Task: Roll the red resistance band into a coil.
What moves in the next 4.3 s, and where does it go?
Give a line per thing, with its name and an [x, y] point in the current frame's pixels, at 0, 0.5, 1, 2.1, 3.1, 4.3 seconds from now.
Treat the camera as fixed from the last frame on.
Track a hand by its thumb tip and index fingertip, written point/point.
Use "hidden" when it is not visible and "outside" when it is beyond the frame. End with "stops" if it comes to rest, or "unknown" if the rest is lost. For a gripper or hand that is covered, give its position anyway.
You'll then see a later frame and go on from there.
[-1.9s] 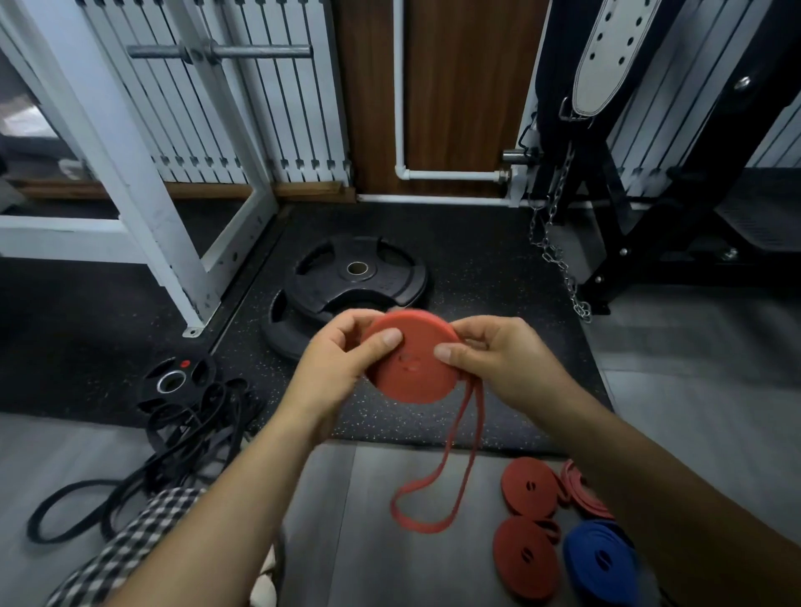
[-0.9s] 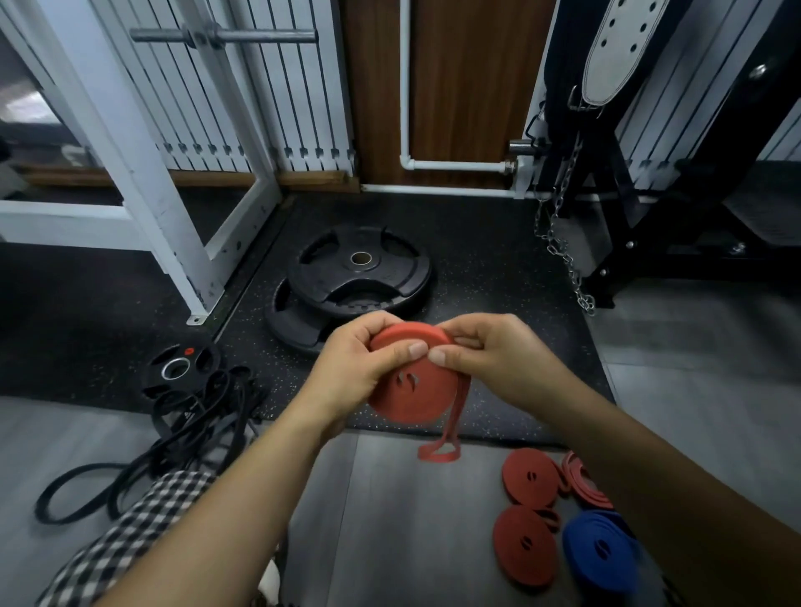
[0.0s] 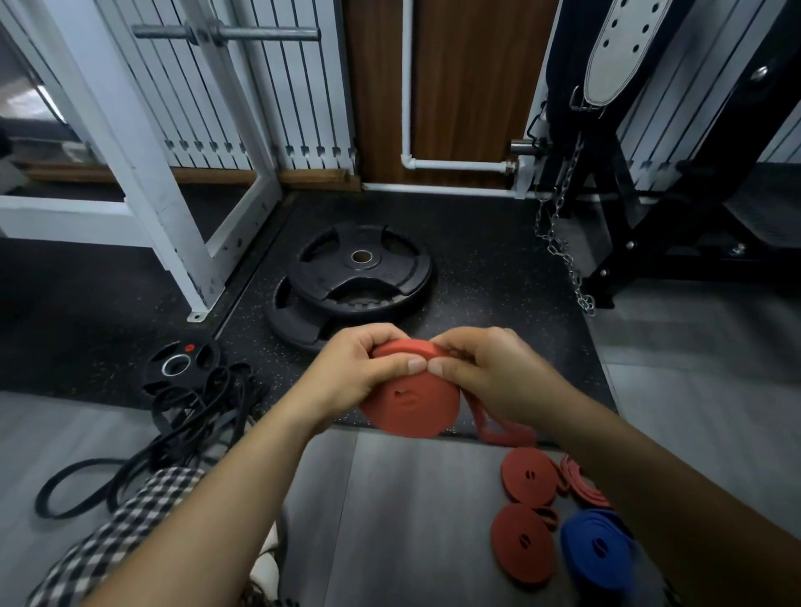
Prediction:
red resistance band: [411, 392] [391, 340] [412, 387] [419, 356] [448, 530] [464, 473]
left hand: [429, 363]/[424, 354] [357, 299]/[366, 301] [429, 352]/[421, 339] [406, 318]/[406, 316] [443, 507]/[434, 519] [432, 478]/[408, 462]
right hand: [424, 360]/[412, 355] [426, 331]/[416, 325] [430, 358]/[418, 354] [462, 318]/[437, 326] [485, 511]/[480, 491] [459, 483]/[462, 482]

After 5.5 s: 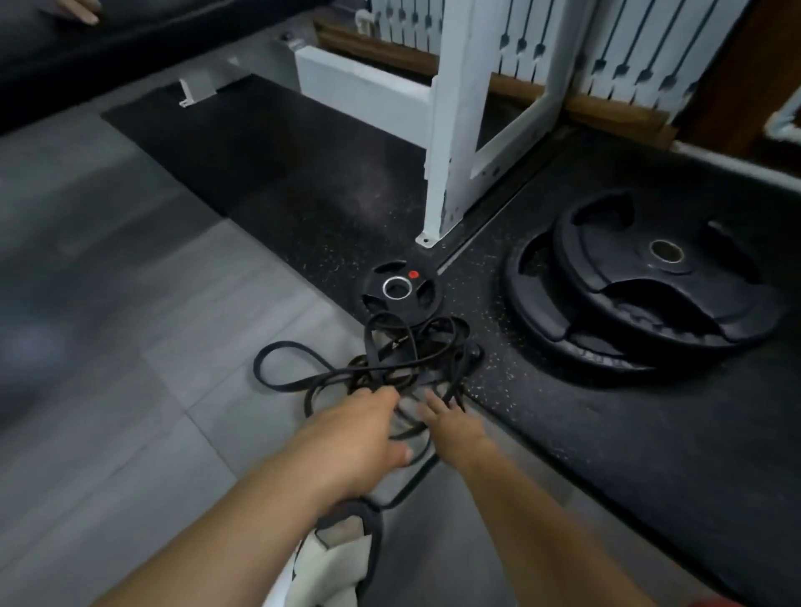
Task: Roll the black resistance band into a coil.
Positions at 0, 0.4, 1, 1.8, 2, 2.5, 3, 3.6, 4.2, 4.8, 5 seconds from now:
black resistance band: [400, 369] [431, 392] [606, 378] [563, 351] [572, 351] [606, 376] [594, 337] [585, 350] [580, 365] [594, 324] [571, 359]
left hand: [414, 439]/[404, 396] [420, 418]/[416, 360] unknown
right hand: [446, 427]/[416, 395] [467, 391]/[473, 403] outside [712, 449]/[738, 398] [729, 433]/[711, 388] [791, 467]/outside outside [749, 476]/[787, 415] [723, 466]/[783, 447] [777, 403]/[775, 355] [708, 456]/[717, 422]

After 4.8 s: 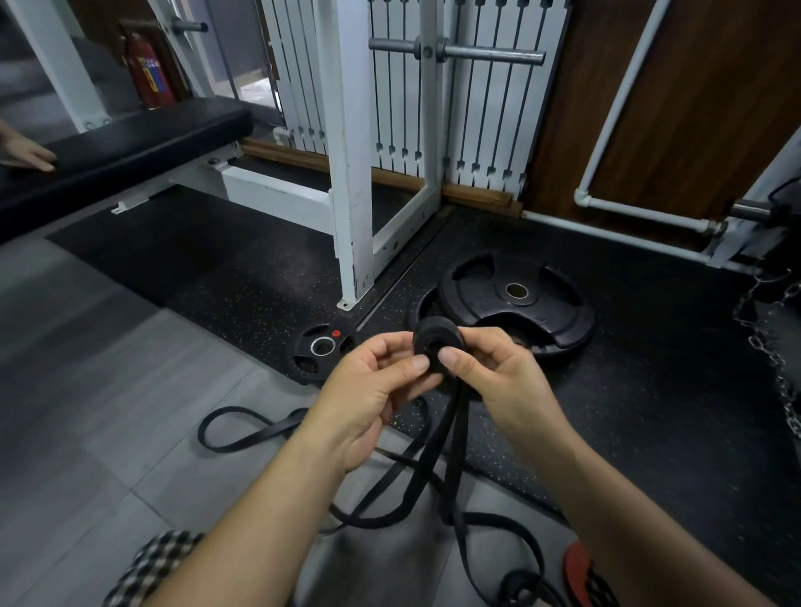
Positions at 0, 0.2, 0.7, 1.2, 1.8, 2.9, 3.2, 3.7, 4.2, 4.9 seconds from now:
black resistance band: [437, 343] [429, 369] [431, 343] [429, 362] [425, 357] [412, 347] [413, 345] [411, 336] [417, 368] [420, 370]
left hand: [429, 360]/[429, 335] [429, 378]/[442, 343] [420, 352]/[418, 329] [419, 372]/[434, 341] [419, 376]/[425, 323] [398, 352]/[399, 324] [402, 360]/[402, 326] [394, 345]/[390, 322] [411, 369]/[423, 333] [412, 375]/[418, 332]
right hand: [437, 351]/[433, 332] [426, 382]/[420, 364] [436, 361]/[434, 329] [429, 379]/[425, 352] [425, 382]/[417, 363] [417, 371]/[416, 339] [420, 364]/[415, 343] [424, 361]/[424, 326] [422, 375]/[418, 350] [424, 379]/[421, 346]

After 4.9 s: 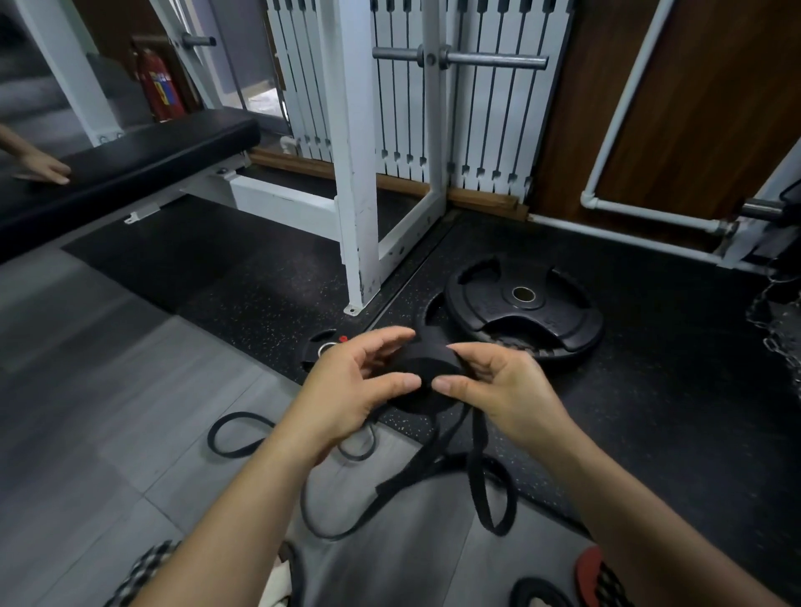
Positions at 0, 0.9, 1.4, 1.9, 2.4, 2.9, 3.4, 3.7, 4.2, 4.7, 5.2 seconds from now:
black resistance band: [424, 374] [422, 373] [420, 338] [412, 382] [425, 349] [417, 381] [404, 356] [401, 351] [394, 361] [397, 347] [380, 359]
left hand: [417, 379]/[421, 337] [410, 373]/[416, 321] [397, 341]/[400, 326] [403, 367]/[409, 350] [392, 338]/[400, 328] [412, 352]/[416, 336] [386, 328]/[389, 319] [375, 324]/[381, 317] [386, 322]/[383, 319] [368, 314]/[375, 319] [388, 346]/[373, 330]
right hand: [428, 382]/[425, 350] [426, 378]/[422, 345] [435, 348]/[438, 315] [423, 394]/[417, 359] [441, 347]/[441, 316] [428, 382]/[427, 349] [423, 363]/[426, 333] [427, 348]/[422, 326] [419, 359]/[415, 331] [423, 343]/[414, 322] [406, 356]/[406, 329]

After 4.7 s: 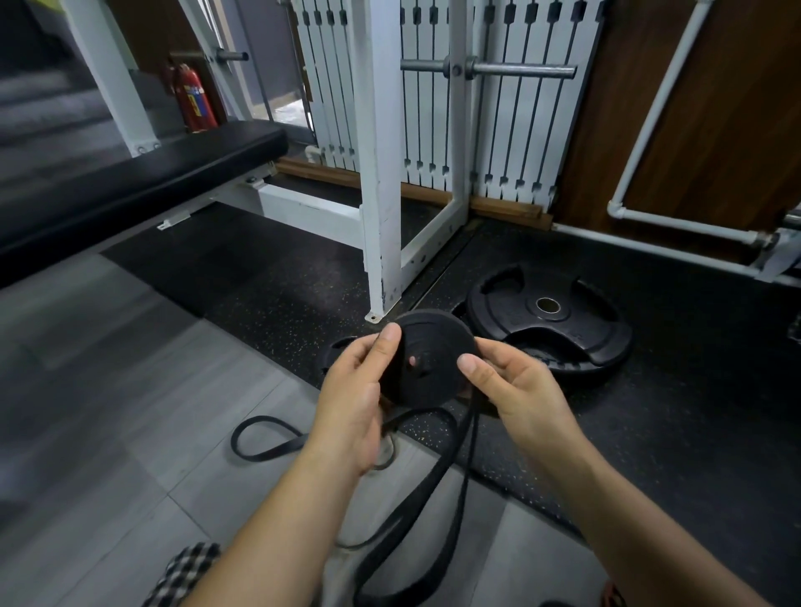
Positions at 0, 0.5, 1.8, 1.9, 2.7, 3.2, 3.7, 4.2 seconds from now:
black resistance band: [428, 359] [411, 371] [406, 377] [399, 360] [437, 385] [417, 363] [416, 376] [421, 355]
left hand: [400, 325]/[406, 331] [419, 359]/[404, 342] [413, 371]/[394, 349] [403, 349]/[385, 330] [445, 378]/[430, 342] [412, 349]/[408, 339] [389, 335]/[400, 338] [381, 332]/[404, 336]
right hand: [454, 357]/[447, 335] [437, 369]/[438, 342] [429, 373]/[423, 353] [439, 358]/[426, 344] [461, 367]/[451, 348] [445, 345]/[444, 319] [456, 345]/[435, 326] [482, 332]/[471, 332]

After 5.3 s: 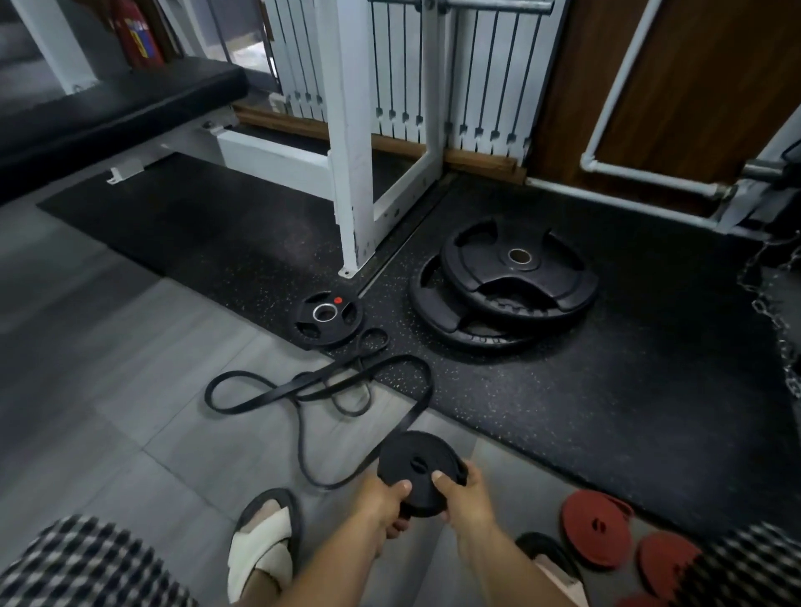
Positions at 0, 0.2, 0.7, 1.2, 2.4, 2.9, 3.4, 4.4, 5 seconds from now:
black resistance band: [419, 471] [438, 473] [446, 447] [450, 448] [446, 463] stops
black resistance band: [328, 394] [328, 394] [328, 394] [328, 394] [331, 298] [363, 314] [371, 290] [374, 297] [384, 317]
left hand: [405, 483]/[404, 489] [431, 494]/[420, 497] [456, 476]/[419, 451] [423, 450]/[398, 431] [313, 304]/[308, 287] [320, 310]/[336, 283] [318, 283]/[323, 243] [344, 314]/[348, 280] [344, 301]/[368, 313]
right hand: [432, 476]/[445, 462] [451, 478]/[458, 463] [457, 442]/[466, 426] [466, 438]/[479, 440] [296, 331]/[275, 289] [345, 342]/[330, 311] [366, 297]/[359, 272] [356, 311]/[345, 271] [354, 328]/[343, 294]

